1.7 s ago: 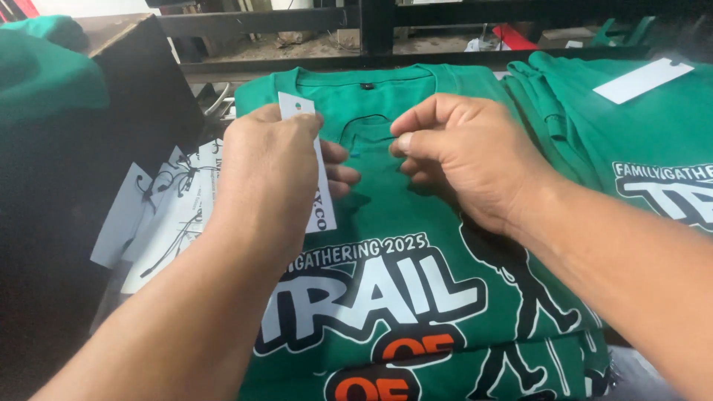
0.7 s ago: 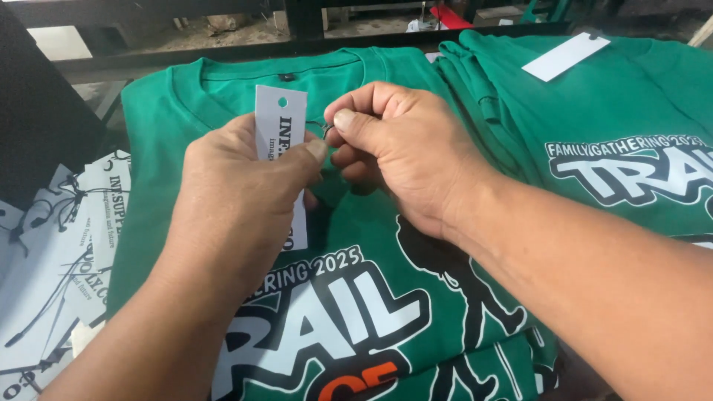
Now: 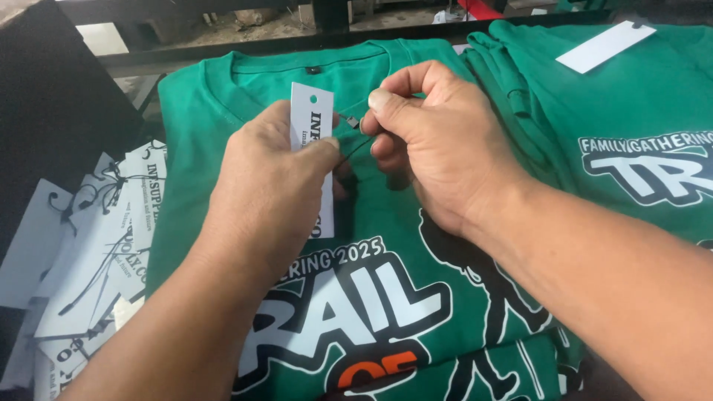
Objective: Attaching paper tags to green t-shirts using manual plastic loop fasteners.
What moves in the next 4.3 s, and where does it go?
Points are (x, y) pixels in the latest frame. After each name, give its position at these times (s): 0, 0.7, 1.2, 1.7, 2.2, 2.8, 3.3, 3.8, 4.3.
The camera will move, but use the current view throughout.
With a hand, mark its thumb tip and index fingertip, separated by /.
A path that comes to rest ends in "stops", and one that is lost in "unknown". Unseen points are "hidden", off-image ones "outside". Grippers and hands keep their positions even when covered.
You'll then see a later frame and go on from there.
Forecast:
white paper hang tag: (313, 145) (334, 172) (330, 182) (325, 203) (351, 207) (361, 239) (274, 224) (247, 189) (247, 199)
black plastic loop fastener: (354, 125) (357, 114) (359, 124) (346, 120) (321, 131) (372, 78) (321, 114) (393, 79) (251, 164)
left hand: (324, 151)/(339, 136) (341, 142)/(364, 111) (340, 152)/(372, 137) (338, 147)/(343, 158) (275, 126)/(291, 143) (373, 100)/(316, 74) (198, 170)/(211, 162) (369, 72)/(366, 64) (368, 114)/(381, 111)
right hand: (374, 96)/(387, 94) (357, 127)/(367, 115) (372, 132)/(366, 95) (352, 146)/(346, 106) (351, 133)/(340, 132) (355, 99)/(370, 120) (439, 58)/(429, 64) (372, 82)/(390, 103) (368, 138)/(383, 135)

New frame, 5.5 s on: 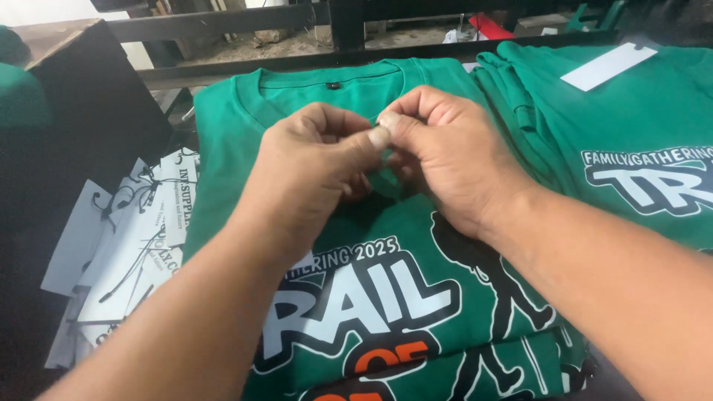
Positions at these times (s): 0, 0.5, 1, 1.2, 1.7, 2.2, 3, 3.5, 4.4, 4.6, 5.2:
white paper hang tag: hidden (251, 198) (245, 188) (235, 188) (267, 250) (281, 257) (275, 243) (276, 244) (278, 245) (279, 248) (277, 240)
black plastic loop fastener: (374, 125) (386, 120) (377, 119) (357, 117) (328, 144) (306, 164) hidden hidden (317, 74) stops
green printed t-shirt: (379, 228) (379, 228) (379, 228) (379, 228) (379, 228) (379, 228) (371, 214) (371, 206) stops
left hand: (390, 131)/(370, 138) (390, 125)/(388, 119) (364, 119)/(356, 126) (333, 103)/(329, 113) (293, 66)/(299, 80) (290, 77)/(297, 84) (304, 68)/(305, 85) (300, 63)/(301, 78) (302, 71)/(310, 81) (298, 67)/(308, 78) (298, 64)/(310, 76)
right hand: (378, 120)/(389, 128) (394, 108)/(404, 116) (380, 119)/(386, 124) (377, 122)/(376, 127) (351, 95)/(339, 88) (334, 78)/(338, 88) (343, 85)/(344, 87) (349, 87)/(347, 68) (350, 74)/(349, 84) stops

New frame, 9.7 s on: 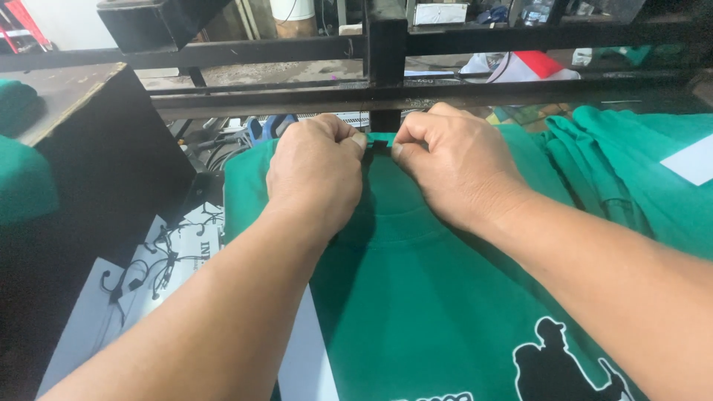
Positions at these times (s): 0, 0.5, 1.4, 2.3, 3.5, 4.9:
black plastic loop fastener: (371, 147) hidden hidden (332, 239) hidden (333, 231)
left hand: (348, 138)/(358, 150) (356, 145)/(364, 152) (358, 140)/(368, 146) (350, 145)/(359, 147) (368, 142)/(374, 139) (355, 151)/(362, 155)

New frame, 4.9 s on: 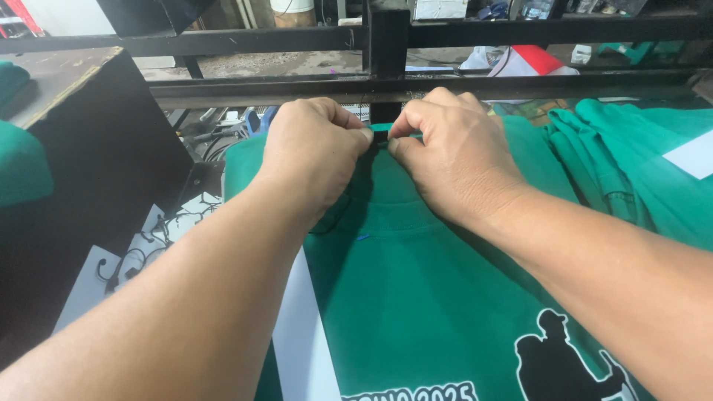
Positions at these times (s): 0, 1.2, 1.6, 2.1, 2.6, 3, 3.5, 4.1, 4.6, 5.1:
white paper hang tag: (299, 331) (304, 338) (304, 336) (306, 342) (307, 348) (306, 343) (301, 332) (303, 335) (302, 332) (308, 317)
black plastic loop fastener: (334, 221) (380, 142) (380, 142) hidden hidden hidden (332, 222) (382, 143) (385, 132) (401, 125)
left hand: (358, 140)/(365, 144) (367, 128)/(361, 152) (363, 141)/(366, 152) (375, 125)/(368, 153) (366, 126)/(362, 145) (372, 120)/(363, 151) (362, 143)/(366, 153) (371, 137)/(368, 147) (351, 124)/(371, 129) (333, 161)/(367, 125)
right hand: (397, 142)/(396, 147) (399, 134)/(400, 148) (407, 136)/(407, 147) (407, 133)/(408, 149) (401, 139)/(401, 142) (404, 141)/(399, 146) (402, 139)/(402, 145) (395, 135)/(400, 147) (412, 124)/(411, 139) (453, 102)/(446, 118)

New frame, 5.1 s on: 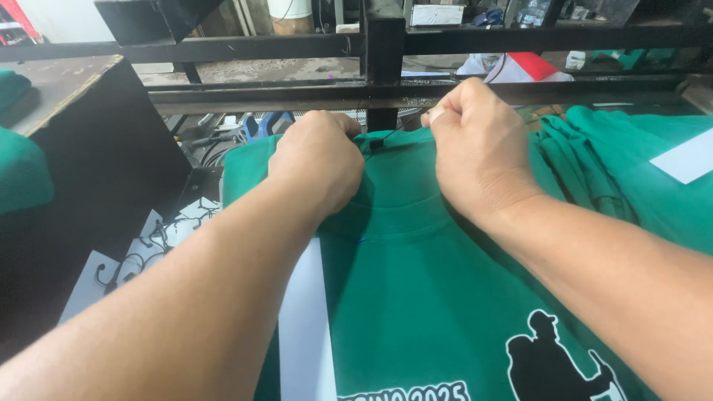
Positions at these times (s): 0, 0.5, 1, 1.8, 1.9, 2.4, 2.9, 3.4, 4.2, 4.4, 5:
white paper hang tag: (304, 321) (321, 277) (356, 193) (353, 186) stops
black plastic loop fastener: (396, 131) (406, 130) (441, 127) (432, 194) stops
green printed t-shirt: (412, 306) (412, 306) (412, 306) (412, 306) (412, 306) (412, 306) (412, 306) (412, 306) (412, 306) (399, 312) (411, 325)
left hand: (329, 167)/(363, 132) (335, 141)/(343, 137) (356, 204)/(333, 204) (404, 256)/(362, 193) (407, 251)/(359, 190) (411, 226)/(353, 205) (508, 300)/(466, 205) outside/(544, 308) outside/(605, 364) outside/(584, 392) outside/(593, 356)
right hand: (446, 109)/(439, 125) (487, 104)/(475, 107) (565, 109)/(555, 111) (566, 260)/(543, 208) (528, 289)/(501, 207) (492, 272)/(502, 271) (512, 289)/(509, 282) (546, 305)/(506, 255) (633, 319)/(587, 263) (664, 309)/(603, 263) (703, 371)/(648, 284)

